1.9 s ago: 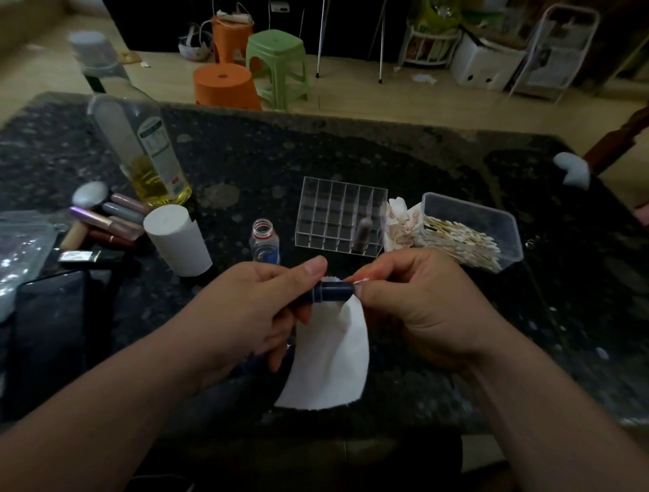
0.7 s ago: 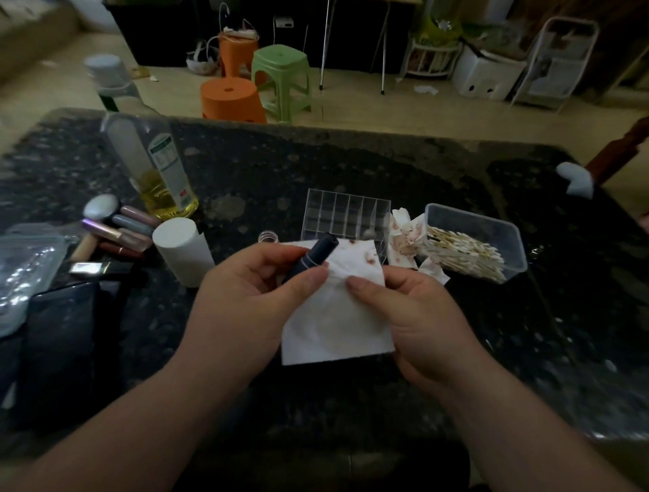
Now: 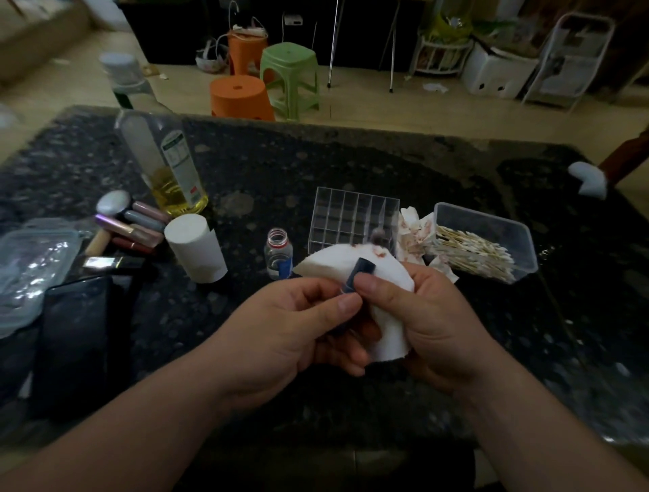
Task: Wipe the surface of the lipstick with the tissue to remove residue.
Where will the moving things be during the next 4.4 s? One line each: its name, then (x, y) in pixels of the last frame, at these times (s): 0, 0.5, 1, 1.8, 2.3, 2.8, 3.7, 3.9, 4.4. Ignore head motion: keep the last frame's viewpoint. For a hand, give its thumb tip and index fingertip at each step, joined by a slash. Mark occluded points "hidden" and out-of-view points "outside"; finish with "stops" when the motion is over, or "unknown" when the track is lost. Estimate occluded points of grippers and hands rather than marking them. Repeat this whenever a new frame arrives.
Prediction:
white paper tissue: (375, 289) (366, 298) (399, 295) (410, 310) (405, 303) (417, 304) (417, 305) (412, 305) (370, 332)
dark blue lipstick body with silver ring: (355, 279) (347, 289) (255, 290) (273, 286) (332, 291) (343, 290) stops
dark blue hollow lipstick cap: hidden hidden hidden hidden hidden hidden (266, 296) (284, 281) (341, 298)
left hand: (354, 303)/(371, 315) (362, 320)/(359, 306) (267, 300)/(260, 297) (284, 288)/(287, 282) (349, 297)/(344, 284) (352, 295)/(339, 281) (270, 300)/(277, 285) (296, 292)/(291, 268) (336, 300)/(346, 298)
right hand: (355, 280)/(341, 291) (351, 292)/(342, 279) (399, 265)/(399, 262) (408, 280)/(409, 276) (403, 273)/(403, 272) (417, 274)/(419, 274) (415, 268)/(424, 286) (419, 265)/(413, 274) (351, 317)/(341, 307)

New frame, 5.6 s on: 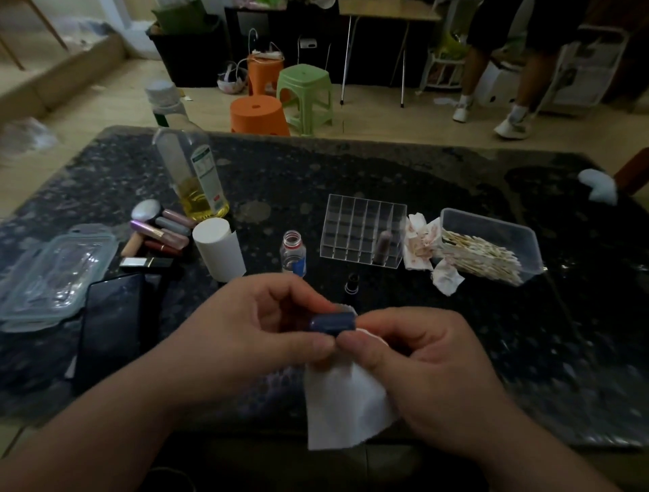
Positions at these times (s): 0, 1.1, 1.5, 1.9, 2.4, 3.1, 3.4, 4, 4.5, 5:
white paper tissue: (343, 396) (352, 411) (351, 397) (370, 432) (364, 400) (369, 391) (383, 431) (381, 397) (380, 422) (363, 352)
dark blue hollow lipstick cap: (333, 323) (325, 330) (321, 342) (328, 339) (338, 350) (343, 351) (346, 344) (336, 317) (340, 340) (316, 353)
left hand: (340, 349)/(333, 323) (348, 370)/(342, 302) (336, 301)/(341, 363) (337, 355)/(343, 332) (358, 330)/(344, 368) (360, 326)/(358, 360) (368, 366)/(361, 330) (348, 335)/(355, 310) (356, 360)/(358, 338) (340, 315)/(325, 373)
right hand: (346, 337)/(329, 332) (350, 344)/(328, 338) (335, 354)/(320, 375) (340, 379)/(298, 352) (352, 358)/(313, 367) (364, 355)/(323, 374) (370, 383)/(328, 361) (369, 344)/(348, 349) (367, 369)/(332, 359) (358, 353)/(315, 355)

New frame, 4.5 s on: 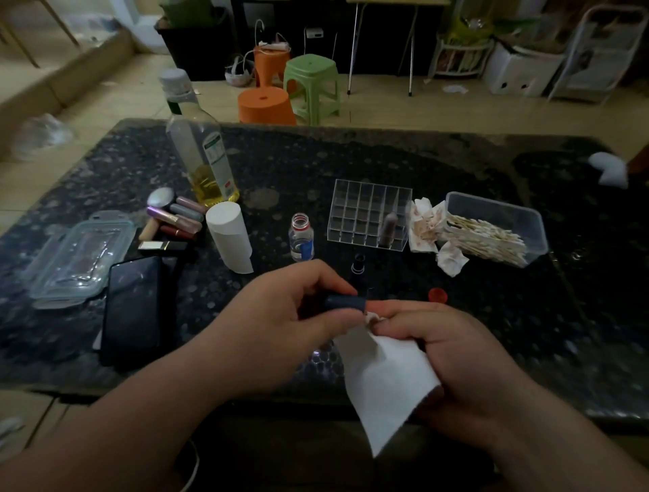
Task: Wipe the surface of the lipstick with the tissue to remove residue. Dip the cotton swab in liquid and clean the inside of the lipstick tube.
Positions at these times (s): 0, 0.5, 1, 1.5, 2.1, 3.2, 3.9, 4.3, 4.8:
white paper tissue: (383, 383) (368, 322) (377, 335) (371, 353) (403, 337) (382, 333) stops
dark blue hollow lipstick cap: (345, 303) (324, 316) (325, 277) (331, 285) (320, 266) (324, 262) (360, 270) (378, 284) (369, 309)
wooden cotton swab: hidden hidden hidden hidden hidden hidden (442, 243) (419, 278) (482, 283)
left hand: (360, 321)/(362, 301) (345, 282)/(332, 333) (322, 264)/(347, 272) (341, 294)/(350, 288) (321, 271)/(321, 269) (332, 268)/(330, 255) (364, 285)/(371, 274) (371, 302)/(390, 292) (379, 318)/(380, 304)
right hand: (371, 331)/(338, 321) (362, 318)/(322, 318) (376, 285)/(344, 268) (366, 294)/(374, 321) (379, 299)/(387, 293) (477, 231)/(476, 233) (439, 244)/(435, 245) (395, 291)/(399, 289) (490, 278)/(493, 294)

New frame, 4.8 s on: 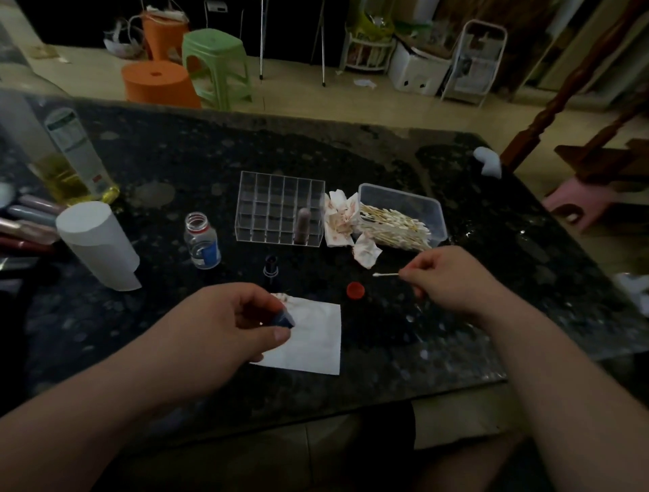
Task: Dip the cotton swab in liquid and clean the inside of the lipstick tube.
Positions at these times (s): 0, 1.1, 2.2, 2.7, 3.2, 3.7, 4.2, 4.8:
dark blue hollow lipstick cap: (281, 320) (268, 309) (236, 307) stops
wooden cotton swab: (393, 275) (347, 280) (342, 275) (338, 264) (326, 278) (320, 219) (296, 224) (294, 229)
small clear bottle with blue label: (202, 241) (202, 241) (202, 241) (201, 240) (197, 231) (210, 227) (224, 235) (228, 234)
red bottle cap: (355, 290) (355, 290) (355, 290) (355, 290) (324, 265) (267, 191) (228, 194) (241, 202)
left hand: (291, 330)/(291, 314) (278, 325)/(275, 309) (252, 307)/(229, 274) (226, 254)/(195, 230) (215, 238)/(187, 215) (229, 254)/(211, 207) (234, 261)/(229, 208) (227, 258)/(227, 204)
right hand: (400, 270)/(404, 285) (350, 281)/(353, 289) (345, 277)/(346, 278) (339, 274)/(346, 272) (330, 283)/(332, 284) (313, 238)/(326, 238) (293, 249)/(306, 246) (294, 254)/(304, 251)

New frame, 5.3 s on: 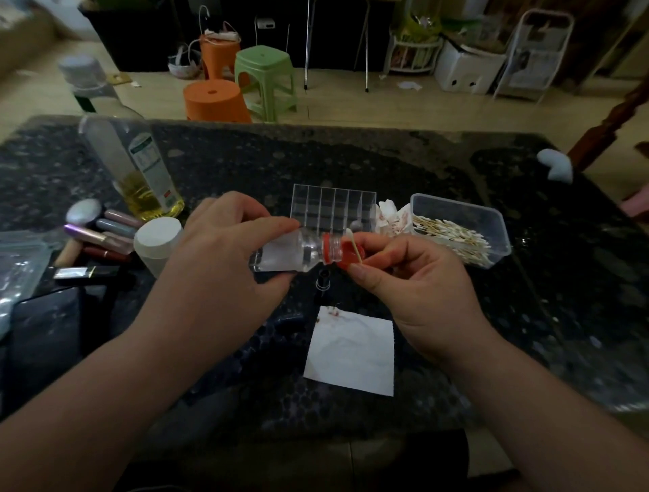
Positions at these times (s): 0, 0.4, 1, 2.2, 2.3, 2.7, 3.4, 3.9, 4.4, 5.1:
dark blue hollow lipstick cap: (289, 322) (289, 322) (289, 322) (289, 322) (289, 322) (289, 322) (289, 322) (289, 322) (297, 321) (309, 301)
wooden cotton swab: (356, 250) (355, 251) (354, 252) (359, 247) (363, 243) (374, 273) (367, 286) (392, 284) (379, 284) (380, 277)
small clear bottle with blue label: (292, 251) (292, 251) (292, 254) (292, 257) (285, 251) (269, 252) (271, 264) stops
red bottle cap: (349, 253) (349, 254) (347, 256) (350, 253) (356, 249) (370, 274) (364, 284) stops
left hand: (287, 271)/(290, 223) (285, 271)/(290, 223) (282, 272)/(289, 224) (308, 279)/(294, 231) (303, 271)/(286, 231) (286, 274)/(265, 246) (288, 284)/(269, 258) (278, 283)/(244, 260) (302, 323)/(298, 305) (304, 297)/(314, 301)
right hand: (354, 273)/(366, 271) (353, 273)/(364, 274) (353, 276)/(362, 275) (356, 270)/(369, 271) (361, 265)/(372, 266) (372, 285)/(378, 288) (369, 294)/(376, 301) (398, 282)/(397, 287) (381, 278)/(386, 289) (383, 268)/(385, 285)

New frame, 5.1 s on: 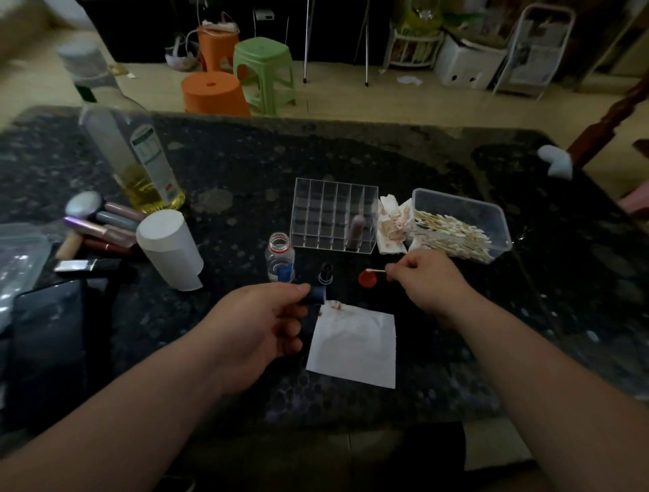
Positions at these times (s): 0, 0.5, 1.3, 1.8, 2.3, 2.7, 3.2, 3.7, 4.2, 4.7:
dark blue hollow lipstick cap: (313, 294) (312, 287) (321, 300) (327, 295) (322, 292) (313, 290) (319, 295) (312, 289) (314, 287) (316, 283)
wooden cotton swab: (382, 271) (381, 260) (355, 296) (359, 291) (351, 291) (338, 301) (338, 303) (340, 295) (344, 292) (345, 286)
left hand: (308, 290)/(318, 294) (312, 274)/(331, 296) (315, 283)/(330, 306) (320, 283)/(337, 298) (316, 286)/(335, 288) (305, 288)/(326, 286) (308, 289)/(330, 292) (299, 287)/(318, 286) (302, 286)/(320, 283) (302, 281)/(316, 279)
right hand: (385, 262)/(388, 279) (387, 256)/(392, 265) (357, 300)/(357, 308) (361, 293)/(361, 302) (353, 292)/(356, 301) (339, 298)/(348, 310) (339, 302)/(347, 314) (344, 294)/(350, 305) (348, 288)/(356, 303) (350, 287)/(356, 299)

